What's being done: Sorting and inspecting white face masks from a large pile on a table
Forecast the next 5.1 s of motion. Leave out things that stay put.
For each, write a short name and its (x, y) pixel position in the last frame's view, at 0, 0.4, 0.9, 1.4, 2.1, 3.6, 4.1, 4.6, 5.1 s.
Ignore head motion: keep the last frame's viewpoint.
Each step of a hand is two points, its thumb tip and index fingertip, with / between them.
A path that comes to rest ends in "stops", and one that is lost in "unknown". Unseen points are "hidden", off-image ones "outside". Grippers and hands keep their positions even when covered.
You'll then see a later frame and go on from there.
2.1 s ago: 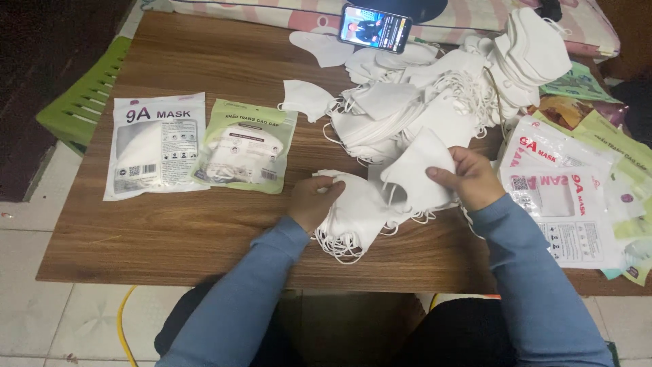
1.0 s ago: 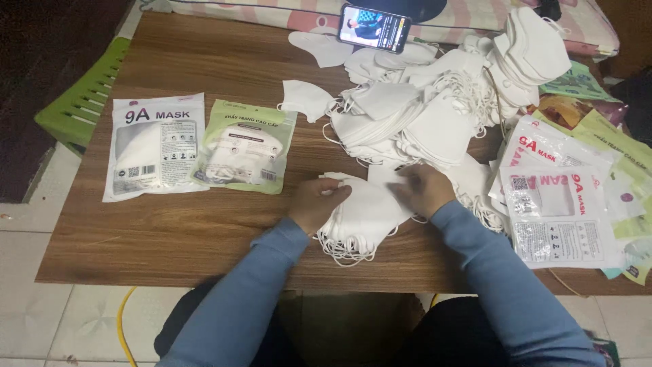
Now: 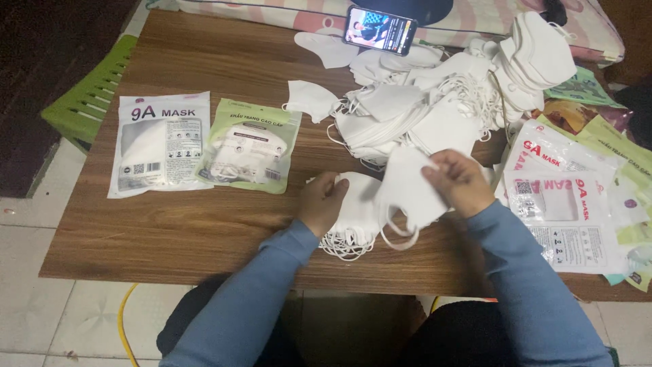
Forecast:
stack of white face masks: (354, 210) (362, 213) (364, 210) (345, 190) (323, 177) (334, 191) (325, 206) (351, 215) (382, 230)
white face mask: (410, 189) (378, 208) (370, 205) hidden hidden hidden hidden hidden hidden
small bunch of white face masks: hidden hidden hidden hidden (346, 225) (435, 196) (430, 195) (425, 199) (425, 199)
white face mask: hidden hidden hidden hidden hidden hidden (449, 187) (452, 191) (397, 230)
left hand: (343, 181)/(342, 183) (352, 183)/(351, 179) (353, 182)/(354, 174) (335, 175)/(343, 165) (313, 161)/(318, 151) (327, 174)/(328, 164) (315, 190)/(317, 181) (336, 200)/(339, 194) (370, 200)/(368, 200)
right hand: (422, 173)/(423, 166) (386, 189)/(389, 185) (368, 204)/(381, 163) (384, 163)/(380, 166) (343, 214)/(349, 190) (468, 201)/(470, 203) (465, 202)/(470, 204) (478, 206)/(481, 205) (416, 224)/(412, 219)

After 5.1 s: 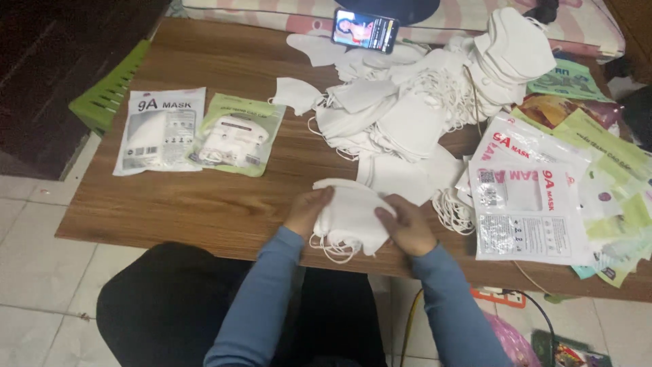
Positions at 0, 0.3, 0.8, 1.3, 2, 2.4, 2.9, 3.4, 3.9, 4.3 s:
stack of white face masks: (346, 215) (346, 222) (339, 221) (343, 225) (343, 237) (342, 240) (343, 235) (342, 234) (340, 237) (338, 238)
white face mask: hidden hidden (399, 190) (393, 192) (371, 231) (348, 236) hidden hidden hidden hidden
white face mask: hidden hidden hidden hidden hidden hidden (392, 189) (393, 194) (392, 218) (368, 234)
left hand: (335, 188)/(337, 189) (337, 205)/(337, 209) (325, 201)/(327, 203) (330, 207)/(332, 206) (328, 220)/(330, 224) (328, 223)/(334, 225) (323, 220)/(328, 220) (322, 221)/(327, 218) (321, 223)/(326, 221) (319, 226)/(325, 224)
right hand: (376, 210)/(375, 206) (367, 213)/(370, 206) (401, 203)/(419, 175) (408, 195)/(414, 180) (383, 224)/(392, 220) (368, 235)/(375, 231) (396, 200)/(420, 175) (407, 205)/(420, 184) (415, 214)/(425, 211) (390, 228)/(401, 221)

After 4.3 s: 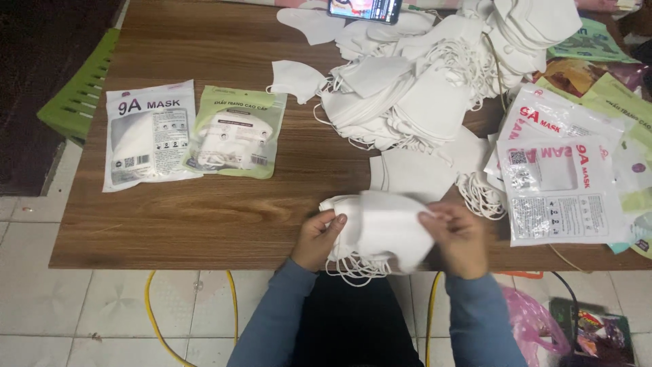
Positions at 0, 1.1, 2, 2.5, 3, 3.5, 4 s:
white face mask: (395, 226) (372, 227) hidden hidden hidden hidden hidden
white face mask: hidden (411, 177) (375, 226) (372, 226) hidden hidden hidden
white face mask: hidden hidden hidden (417, 175) (409, 177) (395, 218) (373, 226)
right hand: (420, 218)/(430, 210) (424, 188)/(442, 164) (400, 218)/(405, 212) (407, 200)/(417, 194) (429, 183)/(439, 168) (422, 205)/(430, 199) (396, 215)/(401, 211)

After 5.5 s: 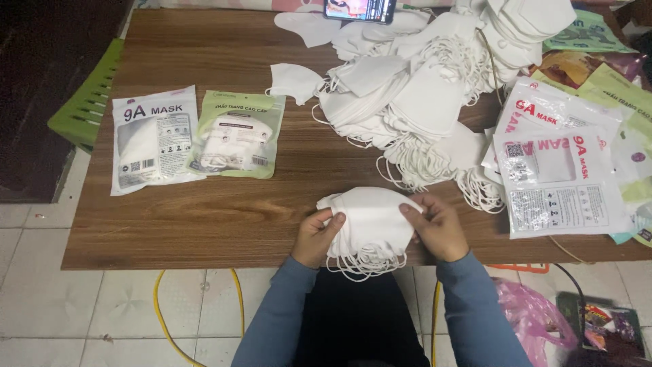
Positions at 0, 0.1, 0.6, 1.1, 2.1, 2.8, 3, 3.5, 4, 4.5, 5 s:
bunch of white face masks: (428, 103) (428, 103) (428, 103) (428, 103) (425, 100) (462, 113) (444, 130) (447, 122) (495, 101) (431, 191) (436, 185)
left hand: (343, 217)/(347, 211) (345, 217)/(347, 211) (333, 208)/(337, 205) (333, 211)/(336, 206) stops
right hand: (403, 207)/(403, 206) (398, 210)/(399, 209) (421, 197)/(424, 194) (433, 151)/(435, 131) (419, 131)/(420, 97) (496, 106)/(499, 79) (472, 126)/(478, 107) (449, 150)/(443, 118) (536, 90)/(579, 39) (427, 191)/(417, 183) (432, 202)/(481, 171)

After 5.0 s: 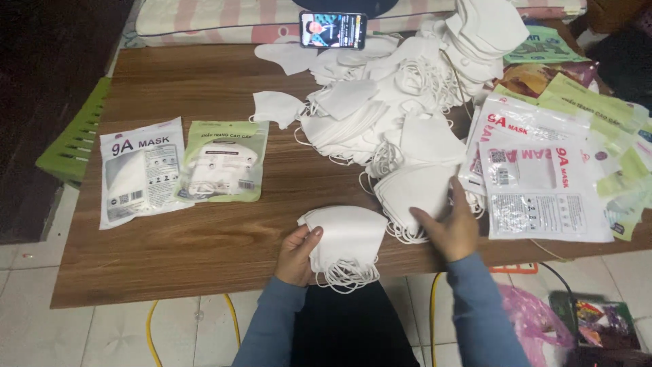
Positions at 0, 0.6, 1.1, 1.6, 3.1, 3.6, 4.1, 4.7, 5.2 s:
stack of white face masks: (345, 239) (344, 241) (347, 242) (349, 226) (362, 273) (333, 289) (292, 282) (332, 249) (343, 240)
bunch of white face masks: (415, 194) (463, 195) (417, 194) (414, 194) (419, 196) stops
small bunch of white face masks: hidden hidden hidden hidden (329, 214) (329, 214) (322, 214) (407, 192) (396, 196)
left hand: (322, 228)/(325, 223) (321, 231)/(324, 224) (324, 233)/(326, 226) (331, 214)/(327, 211) (345, 260)/(346, 245) (318, 295)/(314, 270) (281, 291)/(277, 273) (322, 245)/(322, 233) (335, 236)/(334, 225)
right hand: (412, 211)/(454, 178) (456, 214)/(468, 200) (426, 199)/(431, 173) (420, 197)/(436, 165) (376, 255)/(383, 242) (346, 283)/(347, 259) (321, 221)/(335, 178) (414, 191)/(431, 158) (431, 193)/(436, 190)

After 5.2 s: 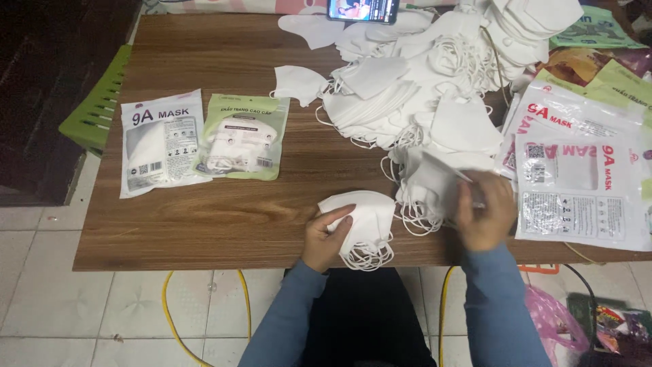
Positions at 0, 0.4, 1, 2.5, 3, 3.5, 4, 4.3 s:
white face mask: (443, 175) (375, 236) (371, 226) hidden hidden hidden hidden hidden
white face mask: hidden hidden (428, 179) (365, 226) (369, 226) hidden hidden hidden
left hand: (352, 218)/(352, 207) (344, 217)/(348, 213) (347, 215)/(347, 212) (340, 212)/(352, 220) (342, 209)/(352, 216) (343, 211)/(352, 215) stops
right hand: (459, 180)/(464, 177) (385, 221)/(386, 213) (430, 185)/(453, 160) (370, 224)/(376, 215) (419, 189)/(432, 174) (429, 190)/(443, 178) (427, 190)/(439, 178) (440, 194)/(455, 181)

